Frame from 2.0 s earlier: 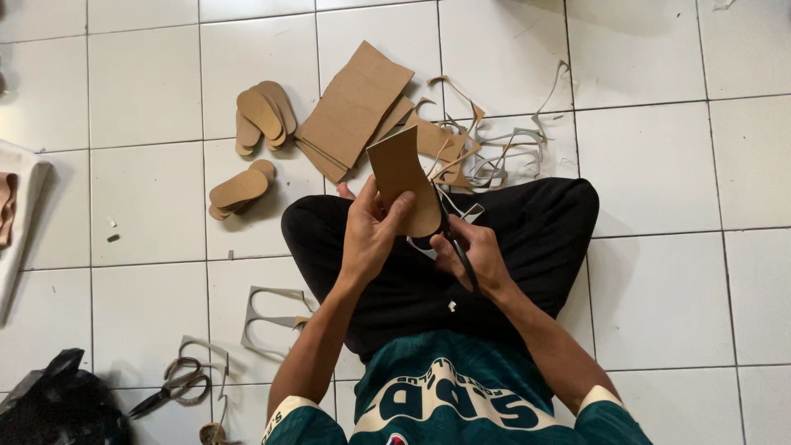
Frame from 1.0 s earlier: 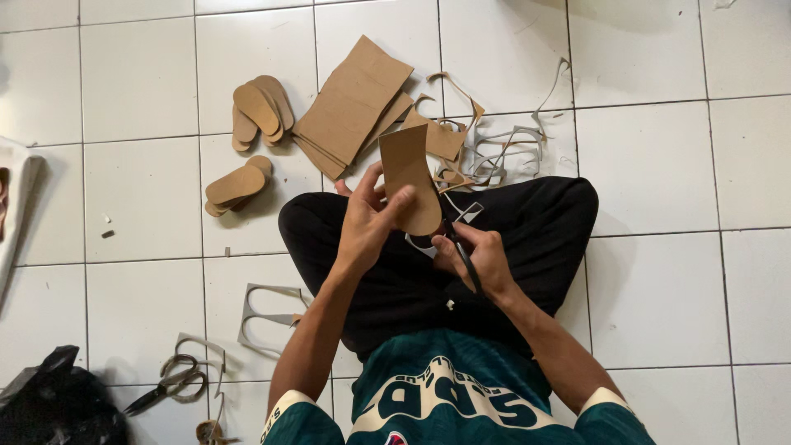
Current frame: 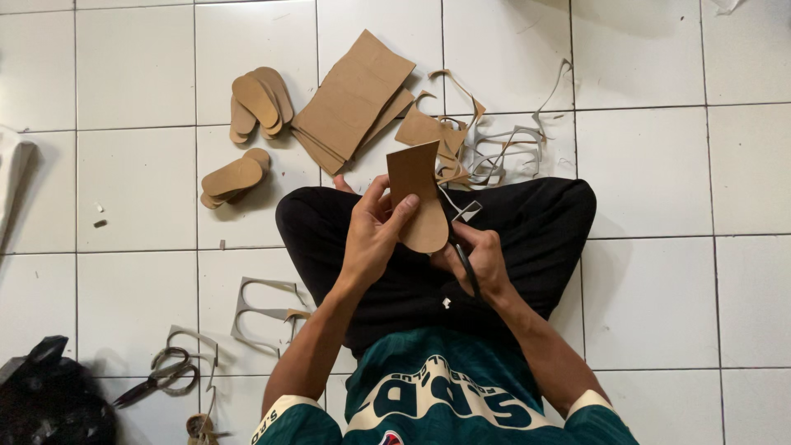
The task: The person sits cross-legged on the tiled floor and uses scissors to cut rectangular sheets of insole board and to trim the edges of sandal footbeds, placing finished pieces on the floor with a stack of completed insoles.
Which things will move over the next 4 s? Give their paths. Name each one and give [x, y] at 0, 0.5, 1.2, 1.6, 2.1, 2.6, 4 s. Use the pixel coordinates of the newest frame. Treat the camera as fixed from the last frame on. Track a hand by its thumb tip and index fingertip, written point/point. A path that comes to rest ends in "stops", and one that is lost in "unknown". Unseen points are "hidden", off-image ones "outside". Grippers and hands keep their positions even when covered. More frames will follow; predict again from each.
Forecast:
tan rounded insole with grey back: [417, 198] [420, 200] [423, 220] [424, 220] [432, 232] [431, 240] [414, 247]
left hand: [413, 199]/[413, 181] [418, 202]/[416, 184] [416, 198]/[415, 177] [418, 199]/[417, 181] [428, 208]/[428, 187] [431, 214]/[433, 197] [428, 220]/[431, 202]
right hand: [436, 243]/[436, 232] [443, 246]/[436, 234] [431, 237]/[431, 214] [432, 247]/[432, 228] [435, 239]/[436, 209] [441, 236]/[436, 219] [447, 246]/[444, 231]

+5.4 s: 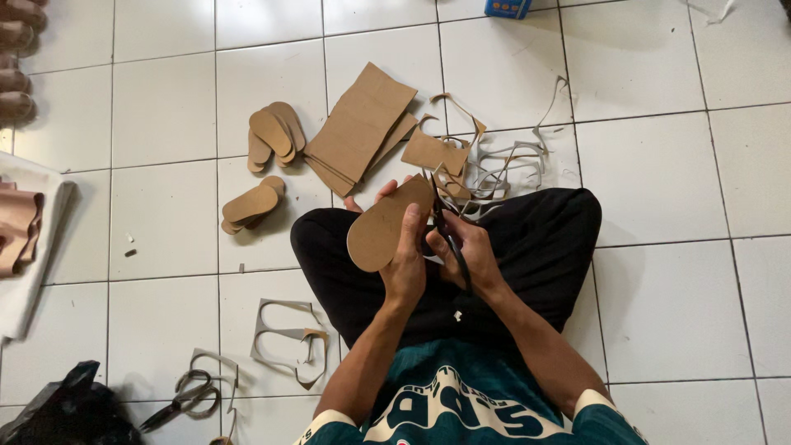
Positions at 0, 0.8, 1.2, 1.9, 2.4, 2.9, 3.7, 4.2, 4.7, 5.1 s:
tan rounded insole with grey back: [389, 224] [390, 225] [390, 225] [374, 209] [377, 208] [381, 220] [382, 219] [378, 212] [377, 209] [378, 204]
left hand: [415, 206]/[387, 181] [415, 215]/[359, 188] [417, 215]/[401, 186] [394, 199]/[389, 182] [399, 198]/[390, 182] [405, 210]/[385, 185] [409, 214]/[402, 193] [410, 211]/[408, 205] stops
right hand: [426, 236]/[428, 218] [432, 237]/[435, 229] [435, 240]/[436, 233] [427, 246]/[426, 221] [433, 239]/[425, 214] [417, 238]/[425, 214] [427, 239]/[430, 235] [420, 236]/[424, 226] [426, 241]/[425, 235] [428, 245]/[425, 233]

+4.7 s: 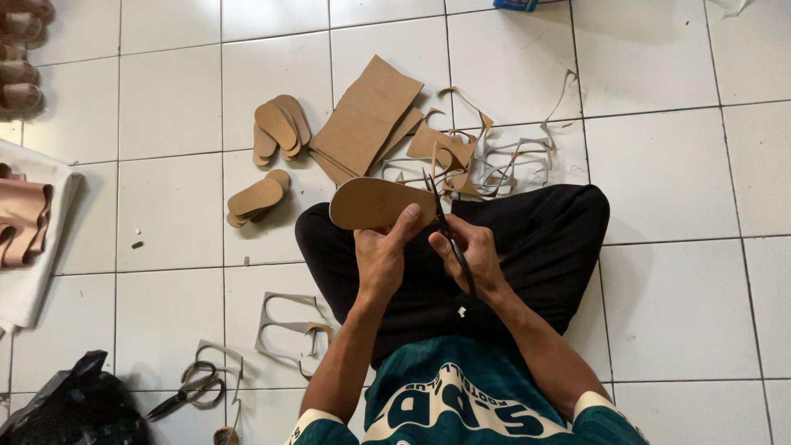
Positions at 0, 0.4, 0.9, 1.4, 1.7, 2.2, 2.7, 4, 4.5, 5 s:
black-handled scissors: [446, 231] [448, 230] [449, 235] [448, 236] [449, 236] [450, 235] [453, 240] [468, 240] [462, 243] [461, 256]
tan rounded insole with grey back: [382, 204] [382, 199] [381, 197] [380, 195] [381, 192] [382, 192] [382, 192] [421, 250] [368, 238] [370, 248]
left hand: [413, 208]/[412, 203] [411, 210]/[411, 200] [410, 209]/[407, 201] [408, 209]/[407, 201] [409, 209]/[406, 201] [412, 210]/[409, 201] [413, 214]/[408, 202] [420, 236]/[407, 227] [397, 233]/[399, 217] [405, 247]/[395, 239]
right hand: [430, 237]/[430, 231] [432, 241]/[429, 229] [432, 246]/[433, 235] [433, 251]/[436, 243] [434, 254]/[439, 248] [436, 257]/[435, 241] [436, 256]/[441, 251] [438, 263]/[441, 241] [449, 276]/[466, 229] [455, 296]/[468, 247]

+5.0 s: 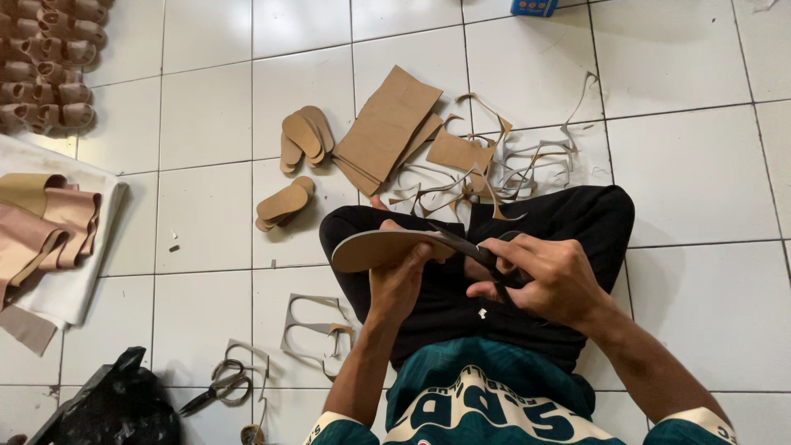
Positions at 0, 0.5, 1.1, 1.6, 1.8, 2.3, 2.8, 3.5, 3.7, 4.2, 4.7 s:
black-handled scissors: [480, 255] [507, 241] [493, 239] [508, 238] [514, 236] [518, 214] [515, 224] [541, 227] [559, 210] [547, 210] [459, 223]
tan rounded insole with grey back: [391, 248] [386, 229] [444, 262] [454, 242] [440, 225] [459, 254] [450, 246] [302, 136] stops
small tan insole board sheet: [460, 152] [460, 152] [460, 152] [460, 152] [460, 152] [460, 152] [460, 152] [460, 152] [460, 152] [477, 137] [366, 131]
left hand: [424, 246]/[414, 239] [418, 238]/[387, 204] [428, 233]/[419, 201] [425, 225]/[422, 214] [408, 215]/[404, 209] [458, 271]/[452, 244] [450, 253]/[446, 233] [350, 148]/[333, 143] [401, 146]/[391, 142] [474, 137]/[454, 117] [357, 137]/[346, 130]
right hand: [475, 295]/[487, 246] [490, 275]/[503, 236] [461, 267]/[469, 242] [491, 237]/[483, 233] [504, 240]/[491, 232] [488, 226]/[500, 207] [486, 236]/[494, 214] [517, 231]/[522, 220] [536, 211]/[542, 202] [526, 203]/[530, 196] [422, 226]/[440, 226]

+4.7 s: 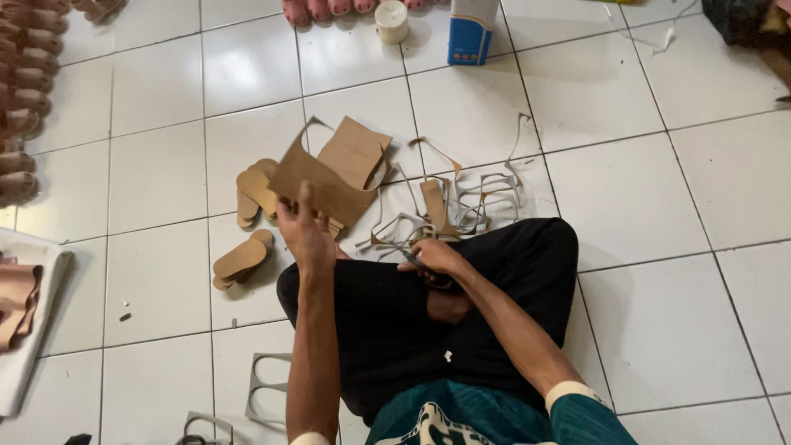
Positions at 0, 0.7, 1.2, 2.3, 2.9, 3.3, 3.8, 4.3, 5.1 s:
black-handled scissors: [420, 263] [459, 236] [488, 231] [426, 290] [432, 288] [436, 289] [435, 292] [444, 298] [435, 302]
small tan insole board sheet: [316, 185] [360, 230] [349, 224] [347, 233] [365, 247] [365, 249] [367, 252] [378, 267] [380, 274]
tangle of board offcuts: [460, 206] [491, 168] [487, 152] stops
left hand: [309, 190]/[299, 184] [366, 239]/[361, 224] [365, 237]/[359, 224] [370, 254]/[358, 230] [379, 263]/[362, 234] [383, 262]/[365, 232] [375, 250]/[362, 231] [386, 265]/[376, 245] [378, 261]/[374, 243]
right hand: [384, 270]/[403, 267] [434, 244]/[443, 229] [467, 237]/[478, 230] [410, 301]/[414, 294] [419, 299]/[418, 293] [425, 297]/[421, 294] [425, 301]/[422, 293] [429, 304]/[436, 304] [411, 303]/[409, 275]

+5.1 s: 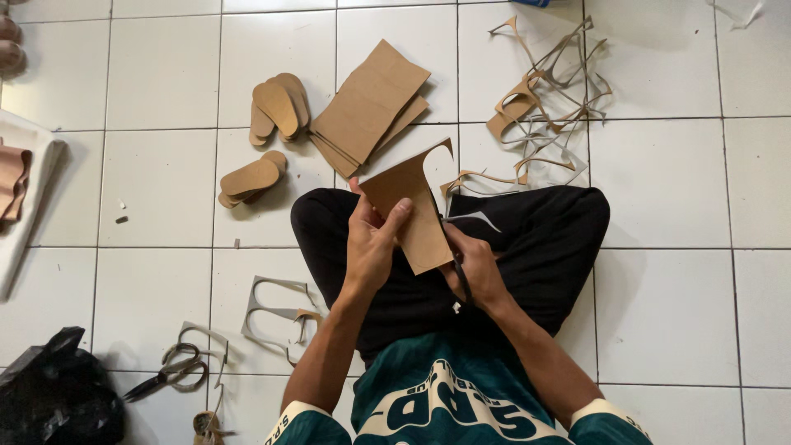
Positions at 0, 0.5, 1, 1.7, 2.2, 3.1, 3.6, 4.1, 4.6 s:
black-handled scissors: [454, 253] [458, 255] [454, 248] [452, 242] [454, 243] [458, 245] [459, 245] [462, 249] [453, 231]
small tan insole board sheet: [409, 214] [416, 224] [415, 227] [419, 239] [419, 243] [420, 251] [416, 250] [412, 249] [404, 201]
left hand: [405, 201]/[401, 182] [415, 213]/[411, 194] [413, 205]/[412, 194] [420, 215]/[420, 203] [423, 219]/[424, 209] [431, 229]/[431, 214] [431, 228]/[430, 214] [426, 231]/[422, 224] [428, 212]/[382, 179]
right hand: [429, 250]/[430, 222] [434, 247]/[432, 226] [437, 248]/[435, 226] [439, 246]/[439, 230] [441, 250]/[441, 238] [446, 254]/[442, 238] [447, 256]/[445, 242] [452, 259]/[449, 253] [440, 227]/[436, 225]

